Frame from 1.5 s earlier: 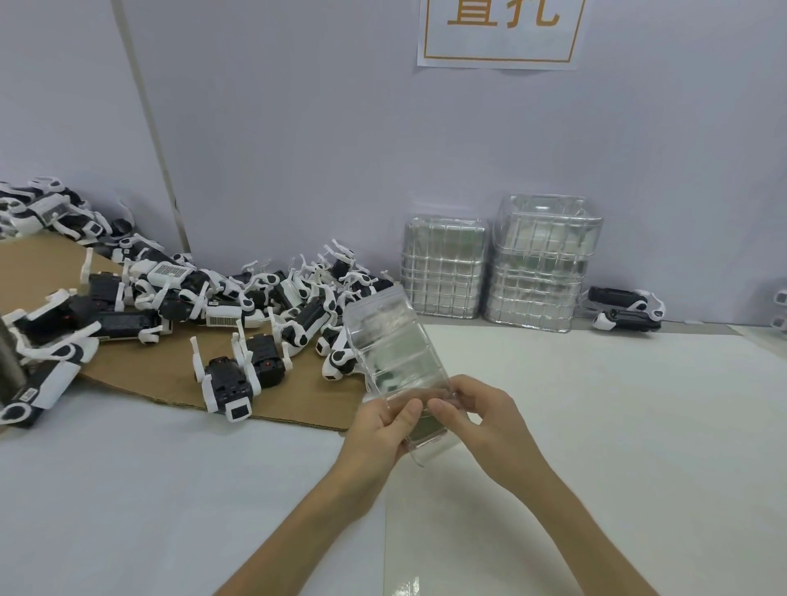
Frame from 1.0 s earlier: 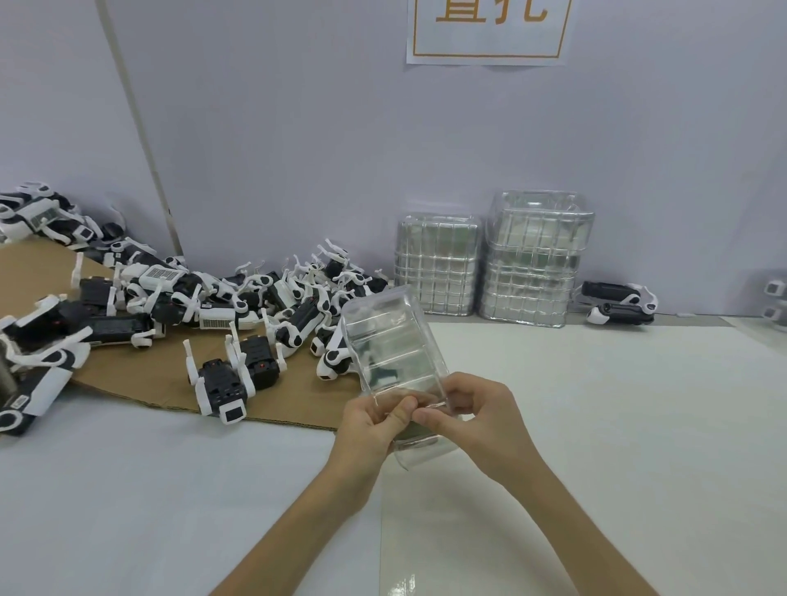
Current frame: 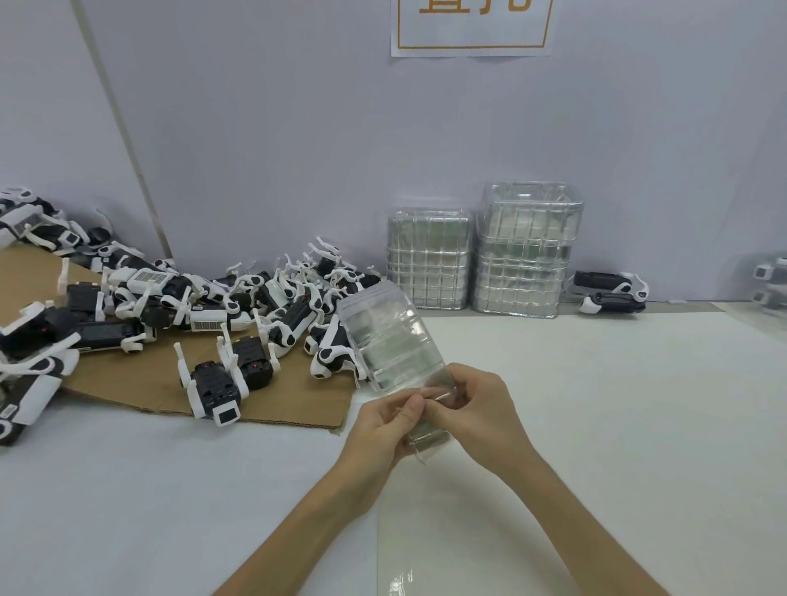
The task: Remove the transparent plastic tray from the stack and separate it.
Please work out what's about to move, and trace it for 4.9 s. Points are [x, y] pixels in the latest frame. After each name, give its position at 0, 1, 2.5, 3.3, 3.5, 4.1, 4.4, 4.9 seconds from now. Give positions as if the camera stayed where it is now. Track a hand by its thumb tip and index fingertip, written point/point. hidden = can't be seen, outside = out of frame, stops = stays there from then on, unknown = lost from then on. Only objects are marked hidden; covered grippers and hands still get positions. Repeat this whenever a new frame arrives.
clear plastic tray: [393, 366] [401, 366] [397, 356] [402, 342] [392, 349] [342, 344] [326, 350] [320, 345]
clear plastic tray: [397, 366] [407, 363] [403, 355] [416, 339] [444, 326] [516, 340] [480, 392] [499, 326]
clear plastic tray: [401, 365] [427, 341] [516, 331] stops
clear plastic tray: [403, 364] [429, 340] [516, 329] stops
left hand: [425, 390]/[447, 389] [404, 366]/[438, 373] [409, 397]/[425, 395] [399, 376]/[420, 379] [388, 377]/[402, 387] [305, 377]/[308, 384] [289, 384]/[292, 392] [283, 383]/[289, 389]
right hand: [412, 405]/[422, 400] [454, 361]/[462, 365] [410, 410]/[426, 403] [434, 386]/[441, 380] [473, 359]/[472, 335] [538, 382]/[517, 377] [516, 381]/[509, 389] [560, 361]/[539, 349]

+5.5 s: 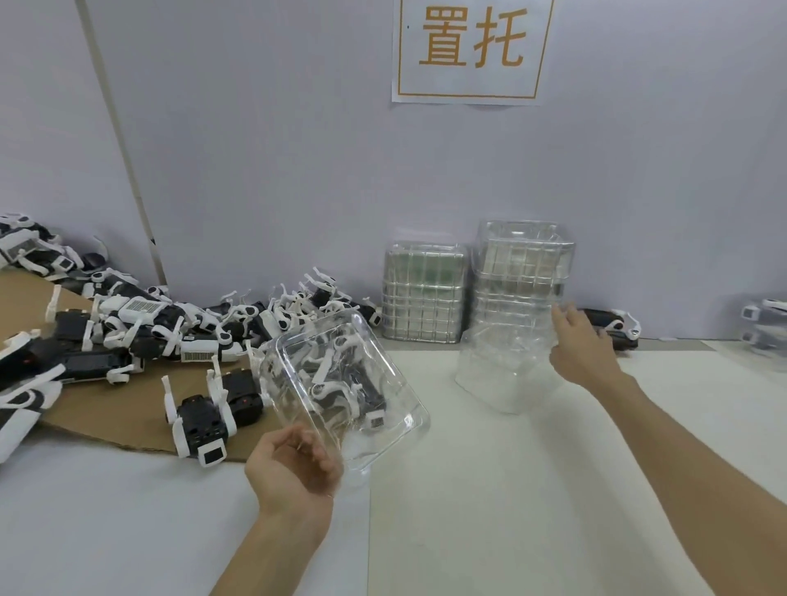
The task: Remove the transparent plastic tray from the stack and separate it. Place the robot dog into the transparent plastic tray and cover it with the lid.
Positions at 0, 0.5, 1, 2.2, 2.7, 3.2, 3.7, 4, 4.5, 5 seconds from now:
clear plastic tray: [347, 391] [376, 392] [472, 450] [468, 510] [468, 510] [468, 510] [468, 510] [468, 510] [468, 510] [456, 497]
black and white robot dog: [325, 379] [325, 379] [325, 379] [447, 404] [465, 428] [463, 450] [467, 464] [463, 466] [463, 475] [450, 468]
left hand: [302, 429]/[309, 440] [348, 452]/[347, 443] [338, 427]/[335, 409] [409, 432]/[422, 382] [435, 445]/[436, 411] [419, 449]/[439, 419] [400, 457]/[434, 437] [415, 446]/[431, 442] [421, 454]/[429, 449] [432, 482]/[397, 412]
right hand: [567, 350]/[556, 313] [431, 403]/[431, 386] [492, 412]/[481, 404] [523, 387]/[486, 355] [511, 413]/[485, 389] [503, 458]/[483, 424] [520, 469]/[486, 437] [505, 470]/[479, 441] [510, 459]/[474, 423] [475, 459]/[469, 413]

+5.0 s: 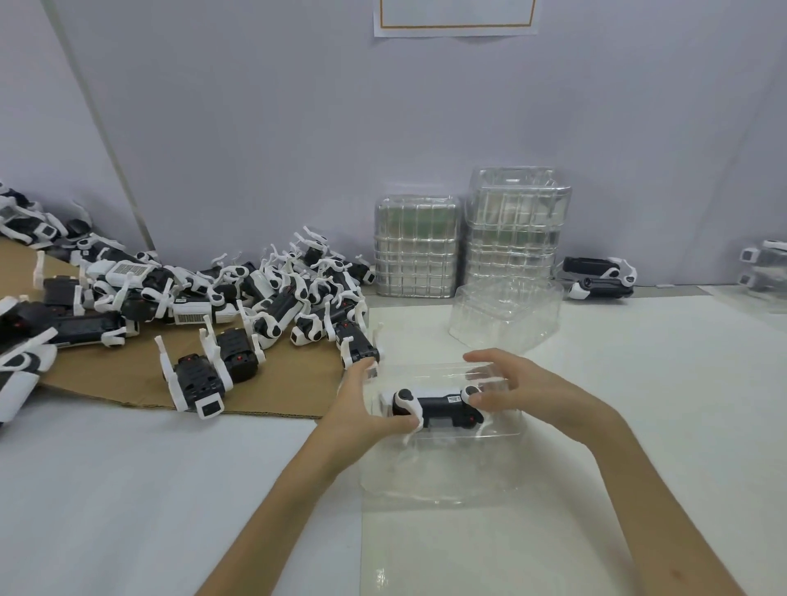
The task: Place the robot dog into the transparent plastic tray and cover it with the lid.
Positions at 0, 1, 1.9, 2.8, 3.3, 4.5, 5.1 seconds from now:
clear plastic tray: [443, 433] [406, 376] [445, 428] [507, 421] [761, 382] hidden hidden
clear plastic tray: [507, 310] [507, 310] [507, 310] [507, 310] [507, 310] [465, 282] [427, 296]
black and white robot dog: [438, 408] [402, 364] [445, 401] [498, 399] [747, 364] hidden hidden
left hand: [421, 422]/[388, 360] [406, 376]/[349, 327] [384, 380]/[382, 369] [326, 378]/[344, 368] [334, 374]/[350, 365] [369, 386]/[381, 378] [365, 350]/[394, 343]
right hand: [464, 400]/[459, 358] [409, 396]/[437, 388] [456, 370]/[449, 376] [381, 393]/[408, 365] [621, 369]/[610, 365] [467, 272]/[474, 260] [396, 353]/[424, 314]

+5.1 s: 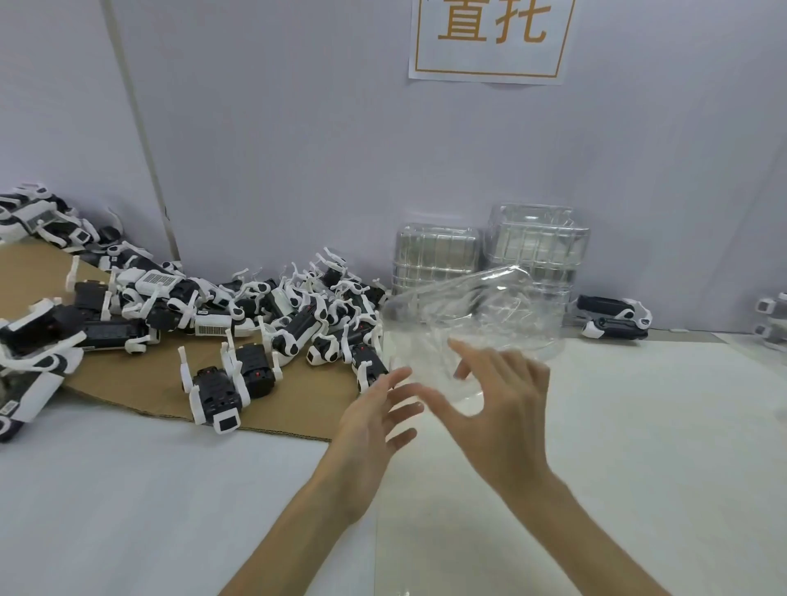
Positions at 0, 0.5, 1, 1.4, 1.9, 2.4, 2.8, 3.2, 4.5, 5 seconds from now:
clear plastic tray: [461, 332] [439, 365] [436, 370] [462, 427] [464, 438] stops
black and white robot dog: [369, 366] [369, 366] [369, 366] [369, 366] [370, 353] [471, 340] [482, 332] [517, 338] [464, 401] [463, 405]
left hand: [388, 377]/[415, 372] [355, 369]/[366, 400] [330, 387]/[354, 400] [356, 387]/[342, 371] [344, 348]/[358, 352] [418, 343]/[429, 338] [435, 357]/[438, 348] [425, 395]/[432, 359] [411, 395]/[429, 381] [419, 405]/[431, 390]
right hand: [421, 382]/[449, 346] [438, 420]/[427, 400] [455, 415]/[445, 394] [482, 430]/[469, 430] [527, 397]/[505, 405] [471, 391]/[510, 338] [509, 367]/[525, 333] [548, 348]/[550, 341] [495, 384]/[494, 397] [491, 387]/[494, 405]

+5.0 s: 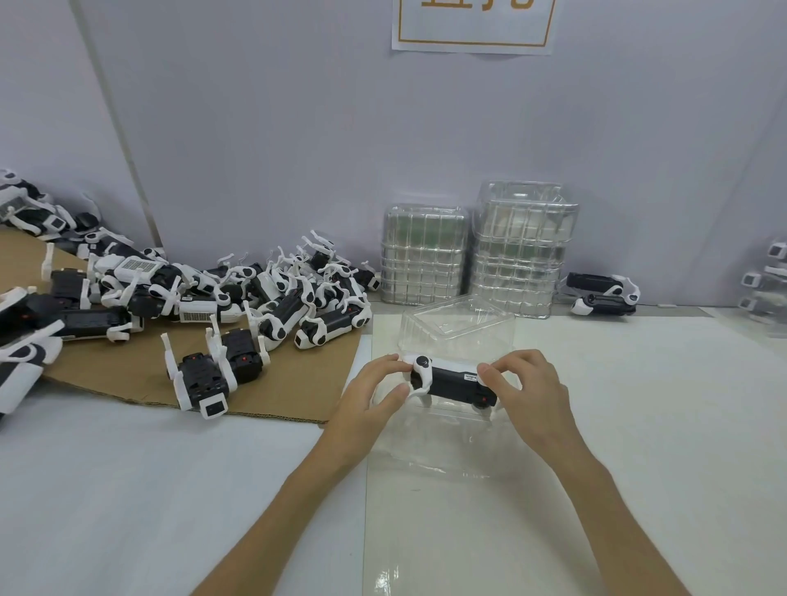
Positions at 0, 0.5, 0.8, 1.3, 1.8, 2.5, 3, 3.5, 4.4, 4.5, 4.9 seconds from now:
clear plastic tray: [445, 420] [445, 420] [446, 418] [438, 383] [434, 381] [424, 374] [436, 383] [430, 379] [476, 416] [476, 416] [544, 405]
black and white robot dog: [450, 382] [450, 389] [451, 390] [435, 363] [430, 367] [415, 365] [437, 370] [424, 369] [473, 392] [473, 392] [531, 384]
left hand: [407, 384]/[418, 369] [400, 391]/[419, 369] [402, 395]/[391, 362] [412, 392]/[374, 347] [404, 387]/[379, 344] [404, 372]/[349, 333] [431, 387]/[370, 332] [407, 368]/[370, 334] [351, 366]/[364, 355] [333, 368]/[344, 353] [324, 374]/[337, 354]
right hand: [479, 365]/[482, 382] [476, 371]/[486, 368] [495, 362]/[493, 381] [482, 363]/[493, 314] [479, 361]/[485, 326] [419, 396]/[435, 385] [429, 389]/[448, 387] [458, 373]/[460, 386] [401, 379]/[408, 330] [353, 393]/[376, 345] [421, 376]/[450, 347]

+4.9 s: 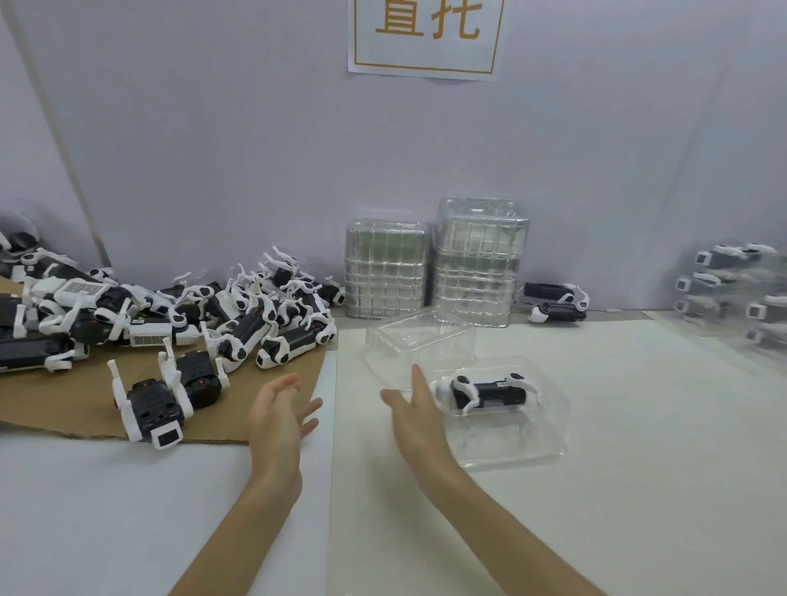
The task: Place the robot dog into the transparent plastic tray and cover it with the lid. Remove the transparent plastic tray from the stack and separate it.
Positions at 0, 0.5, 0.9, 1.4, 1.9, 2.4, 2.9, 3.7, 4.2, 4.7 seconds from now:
clear plastic tray: [498, 414] [726, 379] [726, 379] hidden hidden hidden hidden hidden hidden hidden
clear plastic tray: [421, 344] [421, 344] [421, 344] [404, 367] [348, 360] [349, 369] [337, 362] [313, 358] [344, 374] [377, 408]
clear plastic tray: [421, 342] [421, 342] [421, 342] [405, 365] [353, 359] [355, 367] [401, 352] [457, 354] [447, 344] [447, 344]
black and white robot dog: [487, 393] [730, 368] hidden hidden hidden hidden hidden hidden hidden hidden
black and white robot dog: [154, 409] [154, 409] [154, 409] [154, 409] [154, 409] [154, 409] [154, 409] [154, 409] [154, 409] [129, 414]
left hand: [286, 395]/[299, 374] [294, 394]/[309, 377] [318, 405]/[331, 389] [334, 408]/[330, 397] [369, 389]/[390, 380] [360, 392]/[369, 390] [345, 374]/[342, 384] [295, 359]/[305, 360] [332, 375]/[326, 369] [192, 413]/[180, 384]
right hand: [384, 391]/[413, 360] [538, 393]/[538, 375] [461, 379]/[453, 347] [403, 367]/[408, 357] [372, 389]/[376, 371] [368, 395]/[368, 378] [423, 356]/[425, 345] [451, 381]/[441, 373] [369, 403]/[366, 376] [406, 412]/[388, 399]

